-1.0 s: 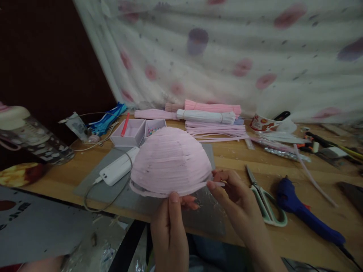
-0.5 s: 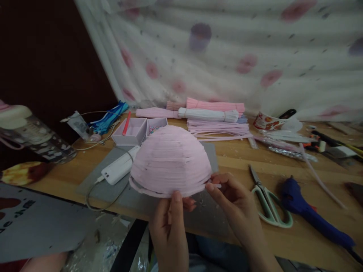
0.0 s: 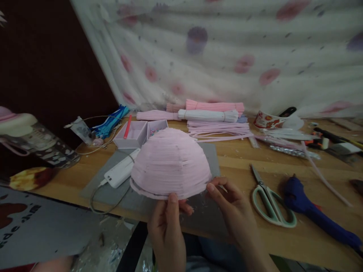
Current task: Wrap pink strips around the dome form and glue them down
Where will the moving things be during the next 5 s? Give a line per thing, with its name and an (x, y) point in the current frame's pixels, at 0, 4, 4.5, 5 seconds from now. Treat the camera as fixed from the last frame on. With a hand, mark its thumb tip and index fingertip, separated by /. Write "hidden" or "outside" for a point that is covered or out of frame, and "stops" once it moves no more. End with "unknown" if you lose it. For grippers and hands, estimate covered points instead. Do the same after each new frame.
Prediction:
pink strip-wrapped dome: (171, 162) hidden (223, 175) (219, 173)
pink pipe-cleaner strip: (176, 197) hidden (227, 212) (224, 213)

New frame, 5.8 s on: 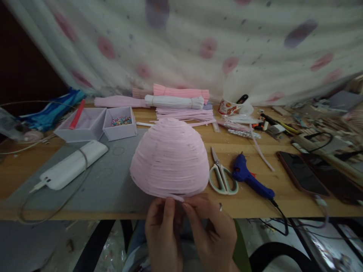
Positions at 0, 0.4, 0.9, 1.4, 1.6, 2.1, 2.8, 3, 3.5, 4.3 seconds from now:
pink strip-wrapped dome: (170, 158) (170, 158) (171, 156) (170, 156) (170, 156) (169, 156) (168, 153) (169, 151) (168, 148) (173, 146)
pink pipe-cleaner strip: (170, 196) (170, 194) (171, 192) (168, 192) (168, 193) (168, 191) (169, 188) (169, 187) (169, 182) (175, 177)
blue hot glue gun: (248, 176) (248, 176) (248, 176) (248, 176) (248, 176) (248, 176) (248, 176) (248, 176) (248, 176) (352, 183)
left hand: (174, 196)/(169, 205) (168, 193)/(165, 200) (179, 190)/(173, 193) (179, 188)/(178, 193) (179, 187)/(174, 195) (178, 185)/(174, 196) (171, 183)/(173, 185) (173, 182)/(172, 182) (173, 178)/(172, 179) (187, 173)/(186, 176)
right hand: (187, 205)/(185, 205) (186, 195)/(186, 197) (188, 191)/(191, 192) (188, 189)/(191, 191) (187, 191)/(190, 190) (188, 191)/(189, 189) (193, 191)/(193, 194) (184, 191)/(182, 192) (253, 178)/(250, 185) (323, 201)/(285, 193)

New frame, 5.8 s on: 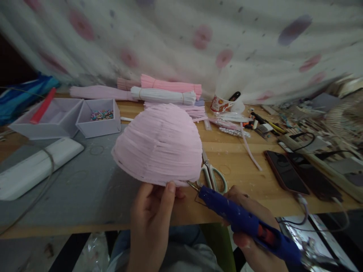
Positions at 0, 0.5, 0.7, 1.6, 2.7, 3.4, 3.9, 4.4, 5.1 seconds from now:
pink pipe-cleaner strip: (161, 183) (160, 184) (158, 184) (152, 188) (153, 189) (155, 192) stops
blue hot glue gun: (245, 222) (245, 220) (249, 188) (253, 175) stops
left hand: (173, 180)/(172, 181) (170, 182)/(166, 180) (169, 182)/(165, 181) (159, 180)/(154, 183) (162, 181)/(157, 191) (168, 184)/(160, 193) stops
right hand: (239, 247)/(223, 220) (229, 228)/(228, 214) (235, 186)/(237, 191) (178, 192)/(187, 192) (183, 184)/(184, 185) (175, 181)/(176, 194) (173, 182)/(176, 196) stops

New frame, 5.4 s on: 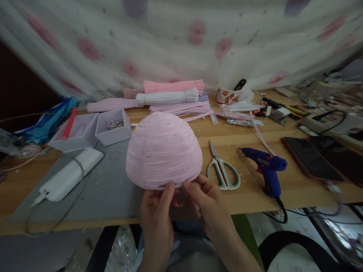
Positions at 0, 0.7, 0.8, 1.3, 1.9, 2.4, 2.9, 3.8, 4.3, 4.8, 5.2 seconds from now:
pink strip-wrapped dome: (164, 152) (164, 152) (164, 151) (162, 151) (160, 150) (161, 149) (161, 149) (156, 153) (154, 149) (151, 150) (150, 149)
pink pipe-cleaner strip: (166, 189) (166, 188) (166, 188) (164, 188) (162, 186) (163, 183) (164, 184) (161, 187) (157, 182) (152, 184) (152, 184)
left hand: (177, 180)/(170, 187) (176, 180)/(171, 186) (176, 180)/(170, 187) (174, 180)/(168, 187) (170, 178)/(164, 183) (171, 175)/(168, 185) (170, 174)/(169, 185) (168, 183)/(167, 192) (162, 176)/(167, 196) unknown
right hand: (181, 178)/(186, 191) (181, 177)/(186, 191) (181, 178)/(184, 190) (180, 178)/(184, 192) (181, 178)/(181, 189) (182, 178)/(179, 189) (181, 182)/(177, 187) (188, 184)/(186, 182) (187, 172)/(184, 174) (181, 174)/(171, 177) (180, 179)/(162, 183)

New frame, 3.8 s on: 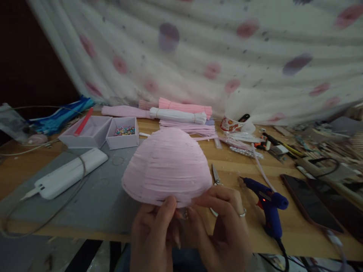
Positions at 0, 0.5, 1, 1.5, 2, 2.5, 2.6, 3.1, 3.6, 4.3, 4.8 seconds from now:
pink strip-wrapped dome: (168, 168) (167, 164) (165, 164) (164, 163) (163, 162) (163, 162) (163, 163) (167, 165) (164, 175) (172, 169) (174, 170)
pink pipe-cleaner strip: (169, 204) (166, 198) (161, 200) (161, 200) (159, 197) (159, 198) (160, 199) (163, 200) (159, 214) (173, 206) (179, 205)
left hand: (178, 202)/(173, 210) (177, 193)/(174, 215) unknown
right hand: (194, 205)/(194, 204) (194, 193)/(193, 195) (189, 194)/(181, 195) (189, 199)/(173, 201) (186, 196)/(175, 199) (188, 195)/(175, 199) (188, 196)/(176, 199) (192, 194)/(188, 195) (185, 207)/(188, 209) (207, 216)/(209, 218) (200, 197)/(194, 202)

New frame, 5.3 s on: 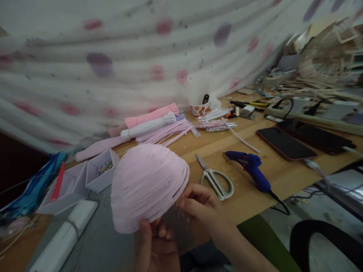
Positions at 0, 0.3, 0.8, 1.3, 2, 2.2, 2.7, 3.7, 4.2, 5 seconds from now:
pink strip-wrapped dome: (148, 187) (143, 185) (144, 186) (147, 183) (138, 183) (135, 184) (128, 188) (128, 188) (133, 187) (132, 187)
pink pipe-cleaner strip: (163, 211) (157, 205) (160, 208) (162, 204) (158, 190) (155, 190) (151, 191) (155, 190) (159, 189) (158, 193)
left hand: (142, 218)/(146, 216) (132, 219)/(138, 220) (139, 219)/(147, 215) (141, 238)/(111, 213) (149, 206)/(147, 147) (155, 208)/(149, 146) (148, 204)/(155, 155) (159, 207)/(157, 150) (161, 203)/(166, 159) (160, 182)/(161, 150)
right hand: (177, 202)/(179, 208) (186, 193)/(199, 215) (170, 196)/(173, 208) (171, 195)/(177, 204) (161, 181)/(170, 185) (158, 185)/(167, 188) (153, 187)/(165, 188) (150, 185)/(160, 193) (163, 181)/(161, 186) (166, 186)/(160, 185)

